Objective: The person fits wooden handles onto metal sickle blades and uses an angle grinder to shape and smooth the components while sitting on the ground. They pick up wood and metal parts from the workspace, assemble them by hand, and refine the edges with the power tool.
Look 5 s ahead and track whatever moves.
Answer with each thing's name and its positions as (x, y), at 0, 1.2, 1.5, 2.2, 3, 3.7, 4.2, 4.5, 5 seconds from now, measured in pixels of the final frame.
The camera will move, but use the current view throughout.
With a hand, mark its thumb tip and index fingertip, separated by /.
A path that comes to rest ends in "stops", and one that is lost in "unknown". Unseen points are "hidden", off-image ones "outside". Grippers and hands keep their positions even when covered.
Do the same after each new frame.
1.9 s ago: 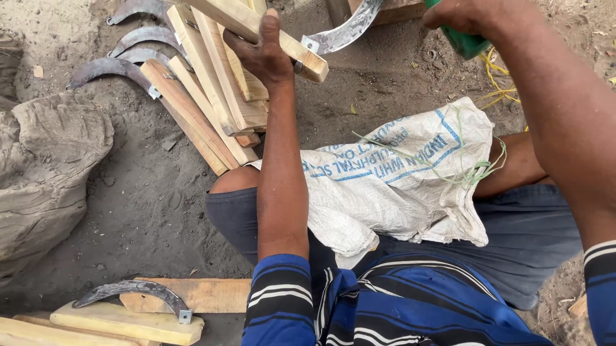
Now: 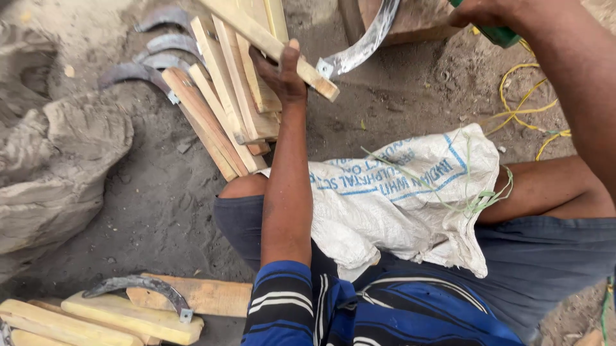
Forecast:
green angle grinder: hidden outside outside (599, 4) (581, 22) (495, 46) (502, 61) (494, 73) (460, 65)
sickle blade on pale wooden board: (274, 48) (383, 103) (369, 146) (384, 167) (376, 174) (387, 142) (386, 149) (387, 154) (376, 146)
left hand: (292, 50)/(256, 34) (413, 139)/(354, 107) (401, 178)/(329, 115) (403, 184)/(353, 136) (396, 196)/(358, 145) (405, 158)/(369, 119) (398, 153)/(363, 122) (396, 154)/(365, 119) (388, 156)/(359, 119)

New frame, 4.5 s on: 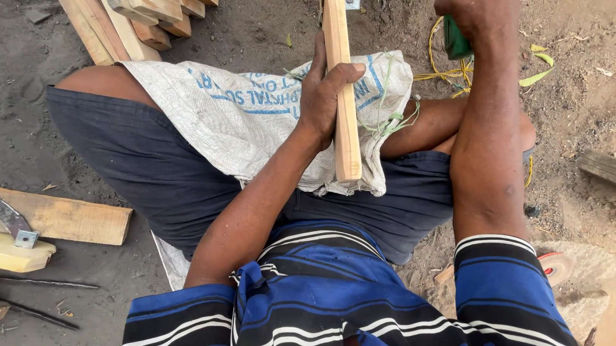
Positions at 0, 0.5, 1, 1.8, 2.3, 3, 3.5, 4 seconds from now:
green angle grinder: (455, 31) (436, 1) (430, 13) (417, 11) (418, 4) outside outside outside
sickle blade on pale wooden board: (342, 77) (331, 66) (328, 72) (326, 76) (329, 82) (334, 93) stops
left hand: (357, 74)/(325, 29) (345, 77)/(317, 29) (340, 82)/(316, 38) (341, 82)/(318, 45) (344, 84)/(326, 54) (349, 90)/(330, 55) (351, 92)/(329, 58) (351, 97)/(318, 53)
right hand: (447, 14)/(463, 2) (433, 38)/outside (425, 54)/(435, 3) (426, 63)/(436, 11) (419, 52)/(433, 1) (405, 43)/outside (406, 23)/outside (418, 7)/outside

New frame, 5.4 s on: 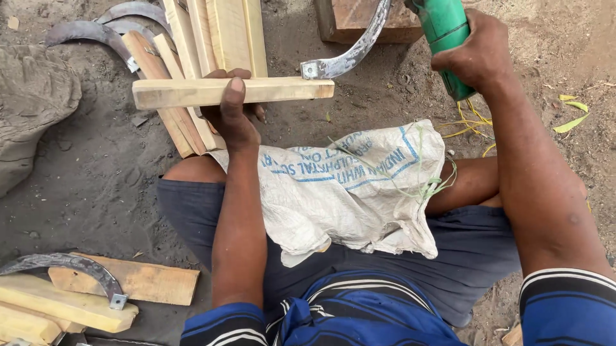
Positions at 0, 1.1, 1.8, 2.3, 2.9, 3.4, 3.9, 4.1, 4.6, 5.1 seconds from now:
green angle grinder: (443, 21) (434, 11) (412, 62) (455, 75) (410, 91) (429, 68) (461, 68) (432, 69) (416, 62) (474, 70)
sickle blade on pale wooden board: (241, 91) (223, 87) (241, 86) (265, 131) (344, 155) (346, 157) (292, 153) (262, 111) (256, 107) (296, 147)
left hand: (233, 83)/(230, 71) (224, 81)/(220, 70) (242, 77)/(235, 70) (300, 134)/(268, 103) (356, 172)/(357, 172) (359, 179)/(358, 171) (325, 149)/(294, 129) (261, 110)/(246, 96) (261, 101)/(242, 87) (332, 153)/(294, 129)
right hand: (436, 63)/(454, 28) (427, 50)/(447, 1) (421, 105)/(430, 66) (441, 74)/(458, 60) (433, 130)/(426, 90) (424, 104)/(440, 67) (451, 97)/(473, 65) (435, 110)/(445, 79) (428, 105)/(434, 61) (446, 63)/(469, 40)

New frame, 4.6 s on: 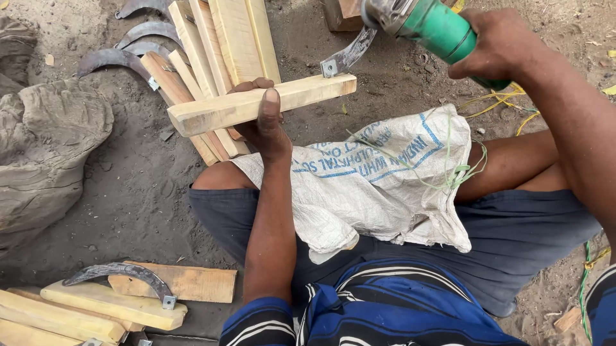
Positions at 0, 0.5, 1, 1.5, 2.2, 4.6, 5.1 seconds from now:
green angle grinder: (435, 29) (505, 26) (404, 56) outside outside hidden (554, 6)
sickle blade on pale wooden board: (269, 102) (303, 139) (336, 156) (348, 161) (247, 75) outside outside
sickle blade on pale wooden board: (176, 96) (176, 96) (176, 96) (176, 96) (176, 96) (176, 96) (163, 108)
left hand: (273, 96)/(255, 84) (346, 138)/(305, 119) (371, 160)/(368, 159) (378, 165)/(368, 161) (218, 58)/(192, 51) (142, 138)/(139, 143) (175, 79)/(161, 79)
right hand: (453, 74)/(456, 25) (470, 24)/outside (432, 97)/(422, 57) (458, 50)/(477, 14) outside (538, 71)/(544, 45) (550, 80)/(556, 60)

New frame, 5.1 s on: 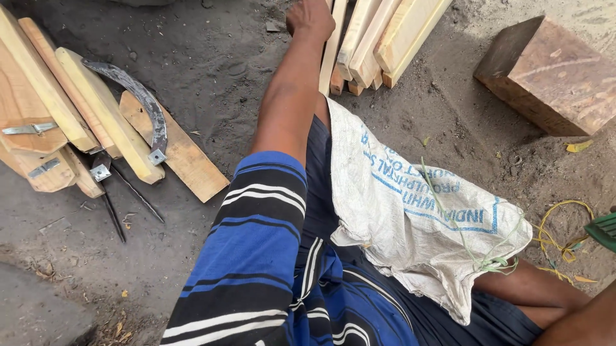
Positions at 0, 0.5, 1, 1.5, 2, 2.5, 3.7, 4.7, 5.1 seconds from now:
green angle grinder: (604, 231) (605, 230) outside outside outside outside (552, 164) (547, 175) (542, 178)
sickle blade on pale wooden board: (325, 44) (354, 28) (447, 157) (455, 156) (469, 159) (447, 170) (448, 155) (440, 162) (440, 161)
left hand: (322, 16)/(312, 4) outside (442, 185)/(447, 143) (464, 185)/(456, 150) (467, 186)/(464, 139) (449, 190)/(439, 153) (450, 174)/(444, 138) (444, 176)/(443, 145) (440, 178)/(440, 151)
right hand: (559, 273)/(571, 265) (604, 242)/outside outside (599, 201)/outside outside (579, 208)/outside (536, 203)/(579, 154) (532, 210)/(582, 160) (525, 217)/(574, 164)

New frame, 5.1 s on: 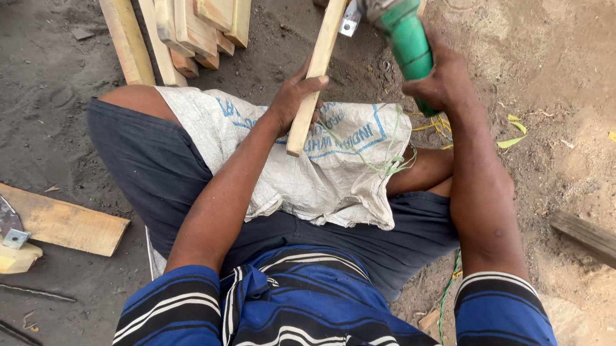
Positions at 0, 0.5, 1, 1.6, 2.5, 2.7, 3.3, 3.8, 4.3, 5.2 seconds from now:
green angle grinder: (408, 40) (407, 34) (412, 23) (411, 8) outside outside (396, 7) (410, 6) (392, 9) outside
sickle blade on pale wooden board: (318, 67) (313, 60) (319, 60) (317, 54) (321, 53) (320, 53) (310, 52) (310, 51) (308, 61) (314, 79)
left hand: (324, 85)/(315, 57) (321, 78)/(308, 49) (330, 88)/(308, 39) (329, 82)/(307, 34) (332, 81)/(306, 34) (331, 82)/(306, 36) (322, 74)/(303, 30) (320, 73)/(301, 31) (323, 84)/(297, 42) (328, 96)/(299, 65)
right hand: (409, 85)/(427, 14) (406, 83)/(420, 16) (410, 75)/outside (410, 63)/outside (400, 47)/outside (400, 46)/outside (401, 59)/outside (401, 62)/outside (392, 56)/outside (423, 41)/outside

